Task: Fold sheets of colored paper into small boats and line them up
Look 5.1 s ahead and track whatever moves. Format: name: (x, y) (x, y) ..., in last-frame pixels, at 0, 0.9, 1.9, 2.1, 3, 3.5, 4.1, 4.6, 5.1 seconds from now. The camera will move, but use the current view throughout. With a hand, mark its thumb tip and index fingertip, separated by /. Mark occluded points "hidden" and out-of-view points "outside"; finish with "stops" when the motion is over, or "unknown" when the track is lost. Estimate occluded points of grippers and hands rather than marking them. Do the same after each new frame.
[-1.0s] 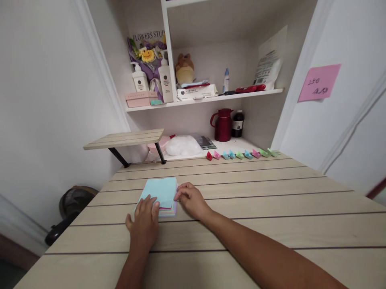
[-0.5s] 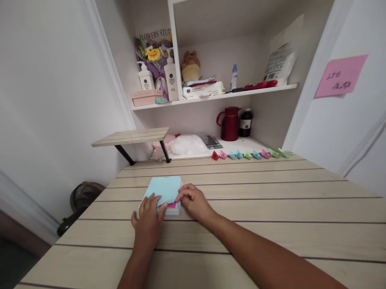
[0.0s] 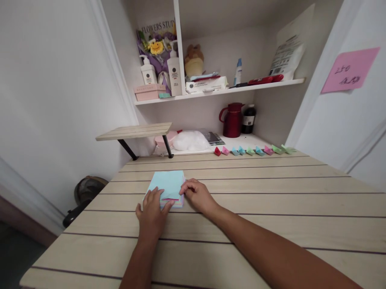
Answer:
light blue paper sheet: (165, 185) (165, 185) (164, 184) (164, 185) (163, 185) (163, 185) (162, 185) (163, 185) (178, 171)
left hand: (167, 199)/(163, 191) (168, 199)/(164, 191) (167, 201)/(163, 191) (168, 201)/(163, 191) (170, 193)/(172, 185) (172, 198)/(173, 190) (170, 200)/(170, 188) (167, 199)/(166, 183) (147, 190)/(140, 182)
right hand: (186, 191)/(180, 195) (186, 191)/(180, 195) (181, 195)/(174, 189) (180, 191)/(176, 191) (192, 184)/(184, 182) (183, 182)/(177, 182) (180, 190)/(177, 185) (177, 194)/(173, 192) (197, 172)/(194, 173)

